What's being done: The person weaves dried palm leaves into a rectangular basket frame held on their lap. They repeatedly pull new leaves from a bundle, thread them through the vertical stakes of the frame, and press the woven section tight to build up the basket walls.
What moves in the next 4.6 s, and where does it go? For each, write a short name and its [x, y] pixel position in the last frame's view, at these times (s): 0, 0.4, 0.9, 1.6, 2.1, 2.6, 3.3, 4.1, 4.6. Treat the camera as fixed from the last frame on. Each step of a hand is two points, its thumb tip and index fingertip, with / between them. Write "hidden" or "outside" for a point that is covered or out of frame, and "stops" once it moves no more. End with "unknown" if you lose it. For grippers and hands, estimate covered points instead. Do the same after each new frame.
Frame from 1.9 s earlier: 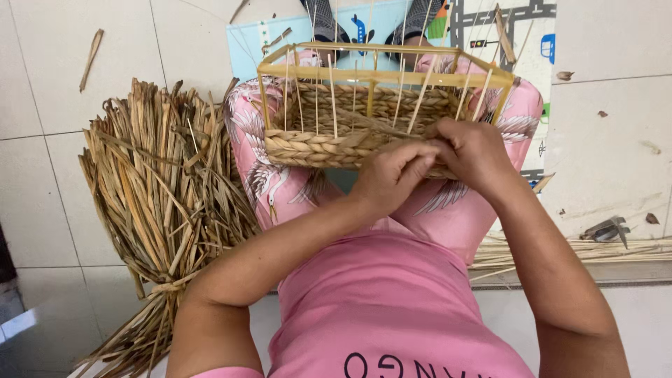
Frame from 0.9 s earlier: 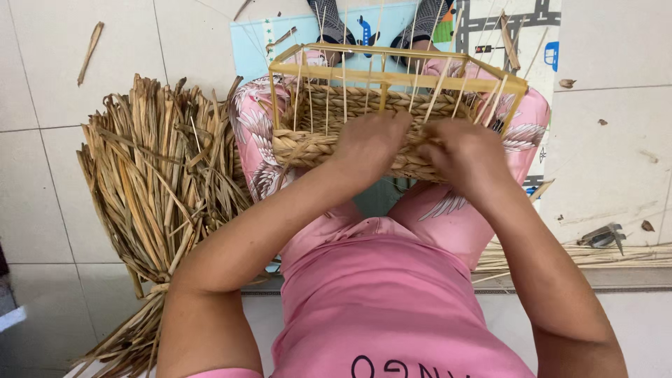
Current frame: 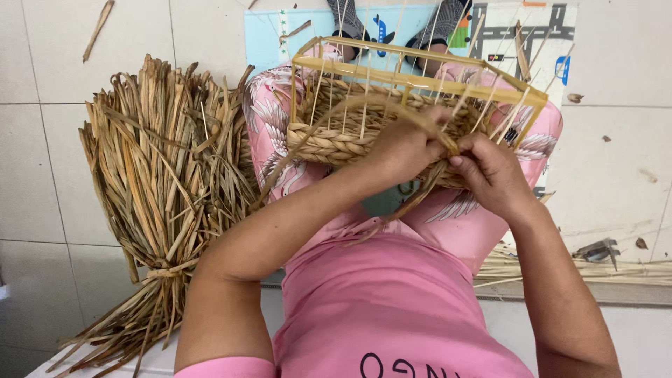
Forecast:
long dried palm leaf strip: [352, 102] [363, 123] [324, 166] [306, 167] hidden hidden [375, 126] [402, 159] [376, 129]
short dried palm leaf strip: [412, 202] [404, 201] [397, 195] [424, 163] hidden hidden hidden hidden hidden
left hand: [444, 143]/[448, 122] [429, 141]/[433, 150] [404, 142]/[408, 136] [412, 186]/[407, 165] [408, 148]/[405, 137] [385, 136]/[390, 132] [425, 137]/[426, 135] [389, 148]/[392, 137] [385, 126]/[387, 115]
right hand: [452, 158]/[456, 152] [448, 146]/[451, 138] [437, 136]/[434, 128] [439, 137]/[436, 128] [440, 138]/[439, 130] [437, 141]/[451, 132] [441, 152]/[437, 145] [427, 134]/[425, 130] [426, 135]/[430, 133]

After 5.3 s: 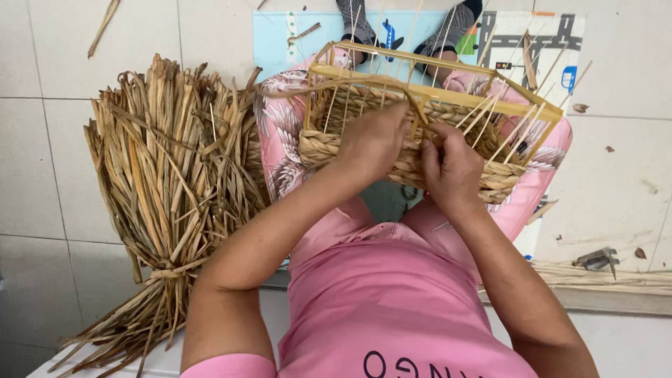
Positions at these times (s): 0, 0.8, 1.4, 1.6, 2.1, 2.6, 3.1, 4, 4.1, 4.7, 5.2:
long dried palm leaf strip: [346, 82] [449, 43] [491, 131] [483, 120] [309, 133] [237, 146] [284, 137] [248, 165] [269, 223] [330, 200] [381, 182]
short dried palm leaf strip: hidden [400, 163] [389, 160] [390, 161] [364, 184] [359, 186] [358, 161] [356, 114] [354, 117] [410, 109] [380, 146]
left hand: [409, 124]/[410, 113] [382, 191]/[385, 186] [354, 153]/[348, 150] [341, 152]/[334, 153] [245, 140]/[241, 136] [210, 143]/[236, 148] [383, 157]/[392, 140] [376, 177]/[379, 163] [385, 182]/[389, 174] [399, 163]/[401, 138] [348, 158]/[351, 152]
right hand: [427, 137]/[433, 125] [420, 139]/[412, 126] [335, 209]/[332, 193] [339, 211]/[331, 193] [433, 157]/[436, 135] [425, 160]/[423, 136] [431, 144]/[425, 132] [406, 139]/[415, 138] [408, 140]/[417, 138] [405, 143]/[409, 140] [411, 135]/[409, 127]

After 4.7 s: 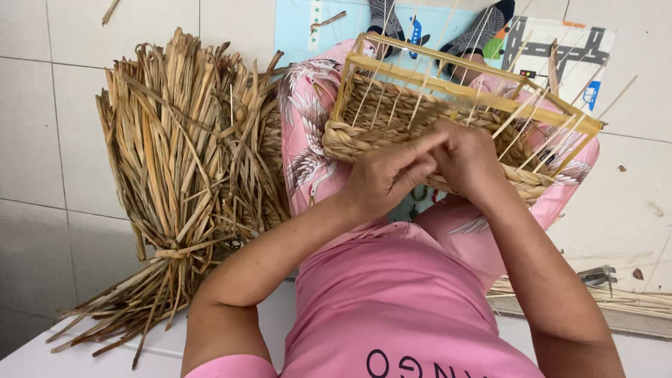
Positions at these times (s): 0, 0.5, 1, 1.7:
long dried palm leaf strip: [347, 196] [400, 182] [370, 195] [366, 177]
short dried palm leaf strip: [441, 110] [403, 145] hidden hidden
left hand: [427, 165]/[431, 140] [369, 154]/[372, 149] [276, 172]/[243, 156] [194, 138]/[181, 125]
right hand: [428, 144]/[433, 142] [437, 137]/[436, 128] [454, 133]/[462, 122] [471, 131]/[480, 119]

